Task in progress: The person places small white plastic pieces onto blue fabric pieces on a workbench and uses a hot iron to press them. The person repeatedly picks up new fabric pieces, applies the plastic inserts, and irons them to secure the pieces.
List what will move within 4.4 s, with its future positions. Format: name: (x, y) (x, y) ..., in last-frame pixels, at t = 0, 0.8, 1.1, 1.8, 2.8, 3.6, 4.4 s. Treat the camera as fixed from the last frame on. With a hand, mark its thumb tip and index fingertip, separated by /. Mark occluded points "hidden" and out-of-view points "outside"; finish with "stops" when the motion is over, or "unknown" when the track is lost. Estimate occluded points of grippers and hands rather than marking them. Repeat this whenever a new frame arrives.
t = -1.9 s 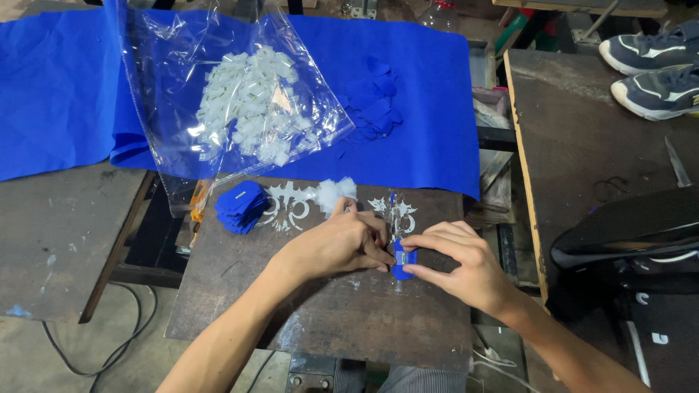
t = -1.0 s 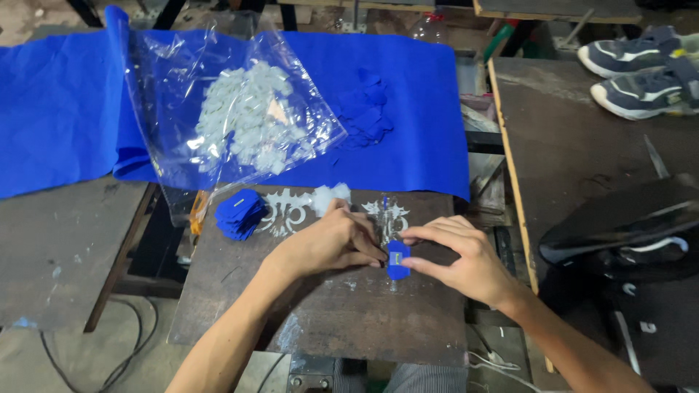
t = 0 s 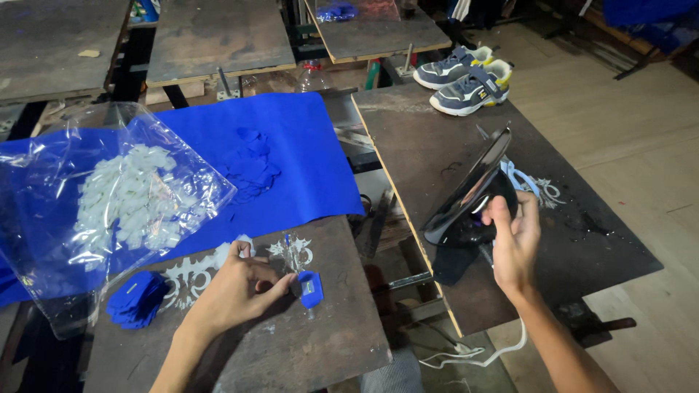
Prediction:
black clothes iron: (474, 199) (400, 236) (392, 247) (392, 255) stops
left hand: (297, 281)/(271, 303) (298, 323)/(290, 256) stops
right hand: (500, 201)/(502, 203) (384, 227)/(382, 201) (367, 253)/(354, 227) (351, 263)/(348, 246) (347, 267)/(343, 244) stops

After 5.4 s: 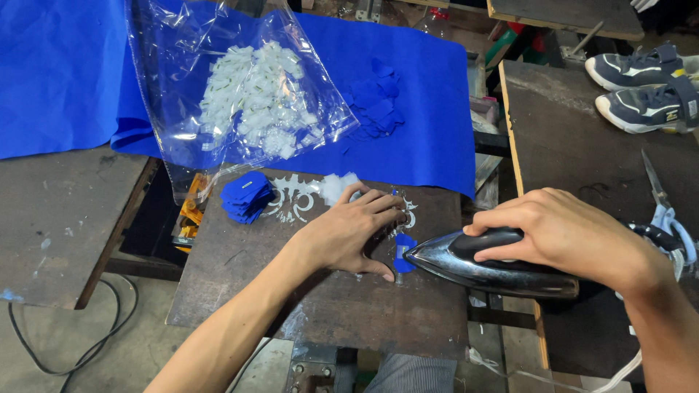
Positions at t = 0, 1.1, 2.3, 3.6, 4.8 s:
black clothes iron: (496, 262) (495, 255) (505, 256) outside (673, 237)
left hand: (394, 285)/(404, 219) (394, 285)/(404, 218) (396, 285)/(406, 218) (414, 280)/(414, 229) (407, 268)/(407, 254)
right hand: (480, 262)/(471, 234) (476, 254)/(470, 226) (477, 256)/(477, 236) outside outside

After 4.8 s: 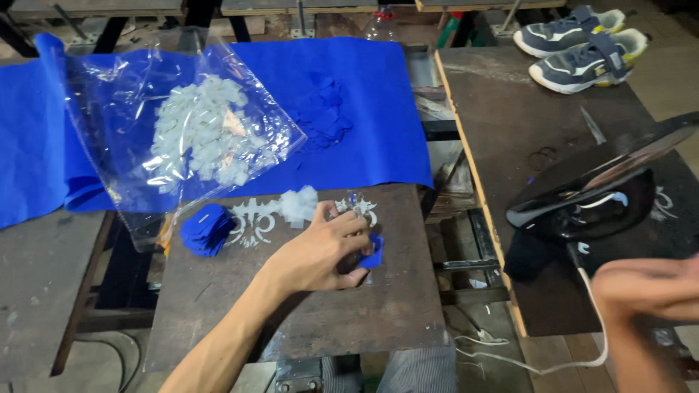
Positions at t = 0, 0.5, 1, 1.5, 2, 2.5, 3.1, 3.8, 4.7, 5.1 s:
small blue fabric piece: (371, 251) (372, 245) (373, 242) (373, 230) (369, 230) (370, 232) (369, 230) stops
small translucent plastic label: hidden (371, 245) (372, 241) (373, 228) (371, 227) (371, 229) (369, 222) hidden hidden hidden
left hand: (368, 267)/(365, 254) (357, 261)/(349, 259) (355, 254)/(353, 250) (364, 238)/(366, 207) (368, 226)/(374, 208) (370, 224)/(382, 219) (368, 227)/(376, 223) (323, 201)/(332, 192) (370, 231)/(370, 194) (367, 230)/(368, 192)
right hand: (670, 291)/(688, 278) (376, 240)/(360, 226) (373, 249)/(367, 233) (382, 232)/(373, 203) (378, 232)/(371, 202) (381, 232)/(372, 200) (381, 230)/(373, 202) (385, 221)/(379, 215) (378, 230)/(377, 196) (378, 229)/(375, 196)

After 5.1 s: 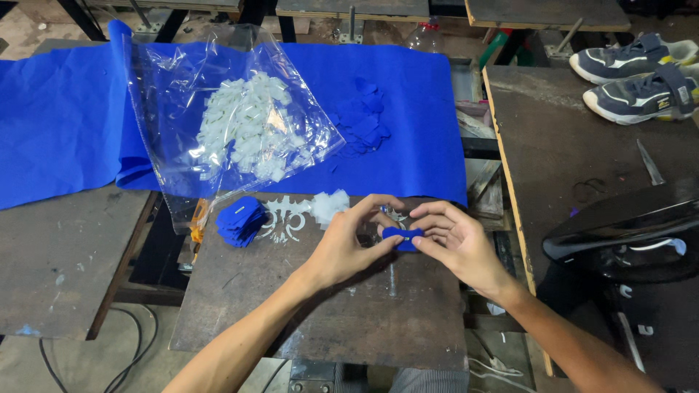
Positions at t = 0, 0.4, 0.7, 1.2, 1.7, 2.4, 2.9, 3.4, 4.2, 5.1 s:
small blue fabric piece: (403, 239) (407, 241) (406, 243) (256, 186) (247, 210) stops
small blue fabric piece: hidden hidden hidden hidden hidden hidden hidden hidden (415, 220) (378, 185)
left hand: (401, 243)/(407, 205) (401, 245)/(408, 208) (401, 246)/(409, 215) (253, 190)/(255, 181) (232, 210)/(231, 203) (266, 236)/(250, 192) (351, 152)/(359, 146) (366, 136)/(365, 119) (405, 211)/(411, 202) (361, 180)/(365, 175)
right hand: (411, 242)/(411, 209) (413, 244)/(412, 210) (412, 244)/(410, 212) (417, 237)/(411, 211) (417, 238)/(412, 213) (419, 238)/(412, 214) (423, 238)/(414, 212) (423, 237)/(413, 213) (423, 225)/(427, 198) (402, 187)/(389, 180)

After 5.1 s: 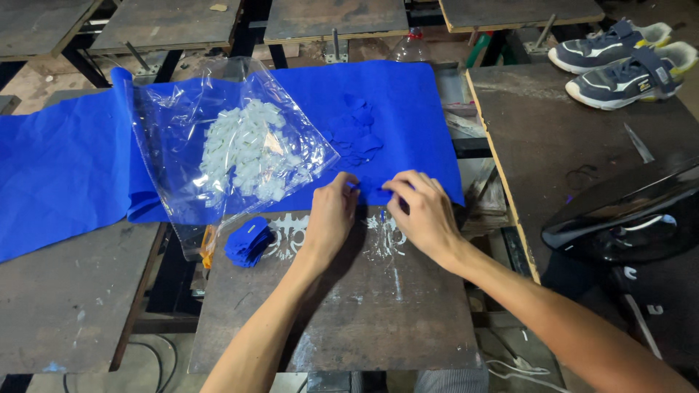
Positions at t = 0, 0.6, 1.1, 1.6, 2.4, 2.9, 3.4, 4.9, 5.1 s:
small blue fabric piece: (374, 194) (384, 197) (401, 190) (402, 194) (406, 196) (396, 199) (398, 235) (395, 268) (395, 268)
pile of blue fabric cutouts: (355, 133) (355, 133) (359, 130) (365, 156) (368, 165) (356, 166) stops
left hand: (357, 191)/(360, 185) (380, 185)/(381, 184) (372, 127)/(363, 108) (372, 144)/(370, 141) (372, 140)/(378, 126) (377, 193)/(384, 187) (382, 237)/(387, 224) (361, 212)/(367, 207) (312, 209)/(319, 204)
right hand: (396, 193)/(384, 188) (392, 195)/(388, 184) (404, 195)/(400, 184) (400, 196)/(396, 186) (401, 197)/(397, 188) (404, 204)/(402, 185) (400, 234)/(393, 214) (392, 265)/(391, 255) (393, 259)/(388, 254)

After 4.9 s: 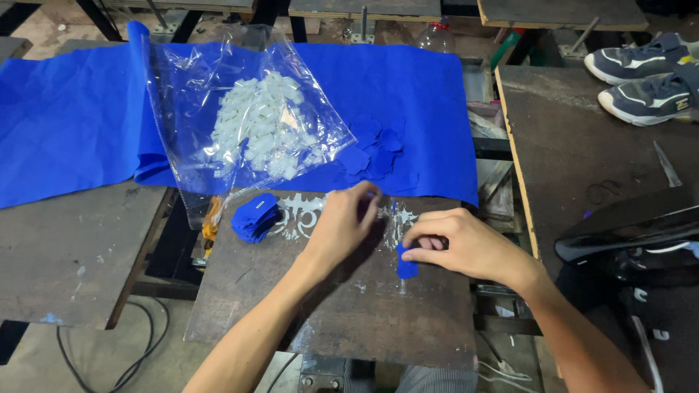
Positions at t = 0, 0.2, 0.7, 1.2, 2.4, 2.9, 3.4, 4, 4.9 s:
small translucent plastic label: hidden hidden hidden hidden (408, 211) (405, 215) (417, 257) (405, 262) (408, 260)
left hand: (377, 201)/(383, 196) (325, 192)/(332, 187) (285, 156)/(295, 147) (300, 153)/(301, 155) (397, 214)/(406, 207) (399, 215)/(405, 210) (401, 252)/(404, 242) (403, 272)/(404, 240) (400, 283)/(398, 243)
right hand: (404, 258)/(403, 249) (405, 253)/(401, 247) (410, 250)/(403, 248) (410, 249)/(401, 248) (415, 220)/(409, 193) (410, 223)/(406, 216) (423, 264)/(418, 257) (408, 270)/(403, 262) (406, 268)/(399, 255)

